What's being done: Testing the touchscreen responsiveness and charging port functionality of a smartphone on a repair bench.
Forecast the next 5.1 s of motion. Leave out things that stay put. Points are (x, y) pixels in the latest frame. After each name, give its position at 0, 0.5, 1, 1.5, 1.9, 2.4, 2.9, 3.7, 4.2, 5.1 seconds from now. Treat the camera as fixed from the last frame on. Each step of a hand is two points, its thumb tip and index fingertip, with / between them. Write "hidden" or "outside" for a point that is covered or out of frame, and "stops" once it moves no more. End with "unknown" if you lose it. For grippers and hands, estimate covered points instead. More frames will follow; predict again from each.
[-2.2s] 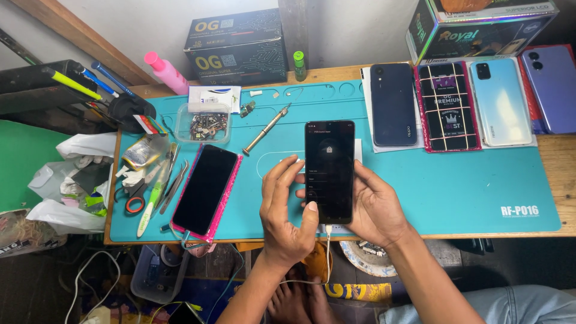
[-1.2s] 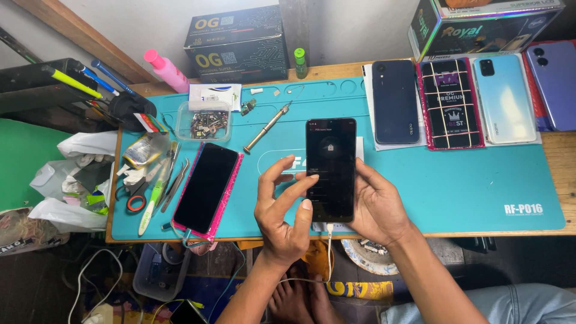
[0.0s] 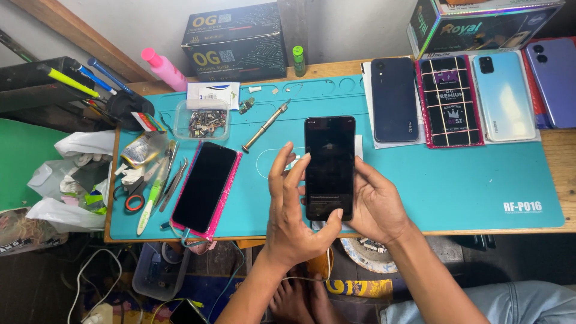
left hand: (339, 210)/(310, 156) (316, 201)/(297, 155) (309, 200)/(299, 159) (309, 201)/(302, 160) (310, 201)/(302, 160) (330, 210)/(305, 155) (340, 215)/(313, 154) (319, 203)/(300, 155) (317, 198)/(306, 158) (352, 165)/(340, 118)
right hand: (358, 158)/(324, 157) (353, 155)/(313, 156) (354, 156)/(313, 156) (354, 156)/(314, 157) (355, 157)/(315, 157) (355, 156)/(318, 158) (355, 156)/(322, 157) (354, 159)/(318, 157) (354, 159)/(318, 155) (353, 162)/(352, 180)

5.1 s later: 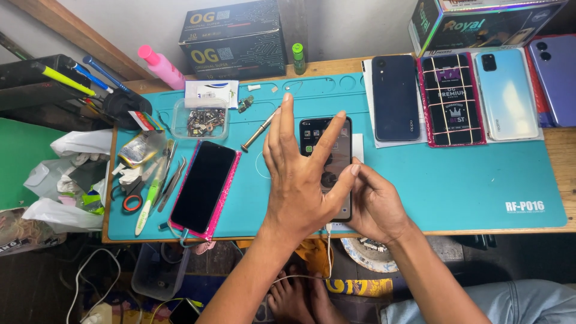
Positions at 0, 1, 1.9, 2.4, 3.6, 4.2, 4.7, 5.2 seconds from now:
left hand: (353, 165)/(342, 117) (330, 198)/(320, 163) (331, 209)/(328, 170) (341, 219)/(345, 191) (344, 176)/(339, 135) (331, 187)/(316, 147) (325, 198)/(307, 156) (324, 194)/(303, 152)
right hand: (354, 161)/(353, 180) (353, 158)/(317, 158) (353, 153)/(318, 158) (354, 159)/(319, 156) (353, 159)/(331, 163) (353, 160)/(317, 157) stops

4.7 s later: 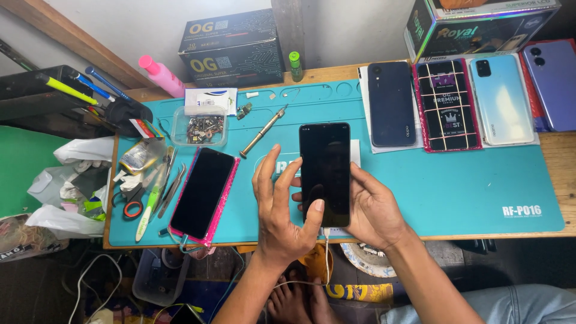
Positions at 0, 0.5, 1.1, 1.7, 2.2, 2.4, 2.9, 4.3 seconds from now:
left hand: (320, 203)/(302, 162) (319, 200)/(298, 158) (304, 209)/(318, 186) (304, 207)/(304, 173) (302, 205)/(301, 171) (303, 206)/(301, 171) (296, 205)/(299, 171) (292, 202)/(294, 170)

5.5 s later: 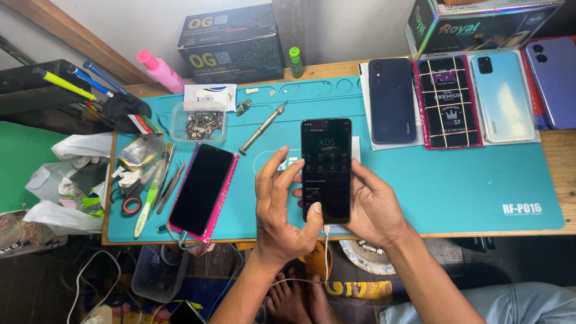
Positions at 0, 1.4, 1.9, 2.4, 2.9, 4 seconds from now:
white charging cable: (327, 260) (327, 260) (327, 260) (327, 260) (327, 260) (257, 292)
left hand: (317, 207)/(303, 164) (342, 218)/(314, 160) (322, 200)/(298, 156) (328, 196)/(292, 150) (326, 195)/(292, 152) (327, 232)/(331, 239)

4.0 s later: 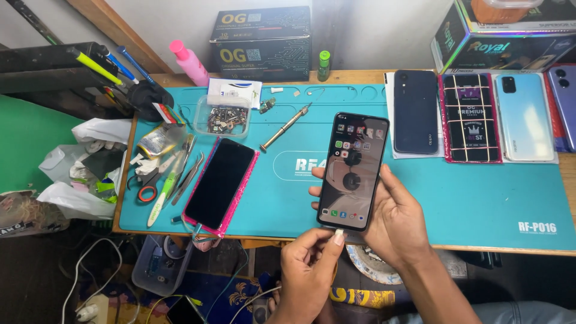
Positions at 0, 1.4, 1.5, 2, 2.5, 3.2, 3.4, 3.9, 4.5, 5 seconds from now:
black touchscreen smartphone: (353, 172) (392, 147) (373, 174) (375, 168) (376, 161) (370, 203) (368, 198) (369, 187) stops
white charging cable: (270, 291) outside outside outside outside hidden hidden hidden hidden hidden
left hand: (343, 236)/(346, 243) (258, 278)/(263, 290) (182, 308)/(200, 313) outside (179, 296)/(181, 307) (391, 250)/(356, 174) (390, 240)/(354, 171) (383, 228)/(362, 159) (384, 229)/(366, 158) (380, 232)/(361, 158)
right hand: (382, 164)/(333, 155) (410, 141)/(382, 129) (376, 150)/(359, 140) (306, 296)/(290, 288) (334, 258)/(302, 249) (408, 211)/(387, 181) (400, 207)/(386, 178) (392, 206)/(387, 181) (391, 206)/(388, 184) (389, 207)/(386, 189)

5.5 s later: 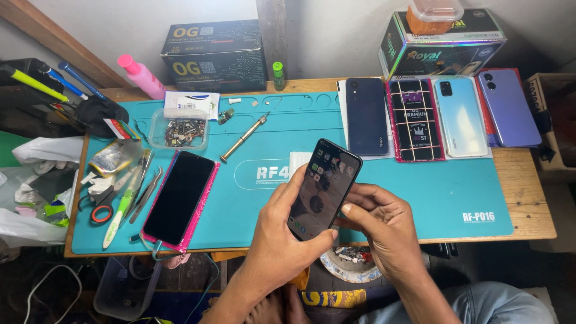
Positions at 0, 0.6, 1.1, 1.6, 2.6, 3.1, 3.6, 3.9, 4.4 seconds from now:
black touchscreen smartphone: (324, 191) (325, 191) (324, 191) (324, 191) (315, 203) (312, 206) stops
left hand: (332, 229)/(312, 161) (334, 230)/(314, 161) (333, 230)/(313, 161) (333, 231)/(313, 161) (303, 183)/(294, 202) (299, 187)/(299, 200) (296, 192)/(297, 204) stops
right hand: (344, 206)/(342, 188) (345, 206)/(342, 188) (344, 206)/(341, 189) (344, 206)/(341, 186) (343, 197)/(337, 179) (336, 199)/(330, 179) stops

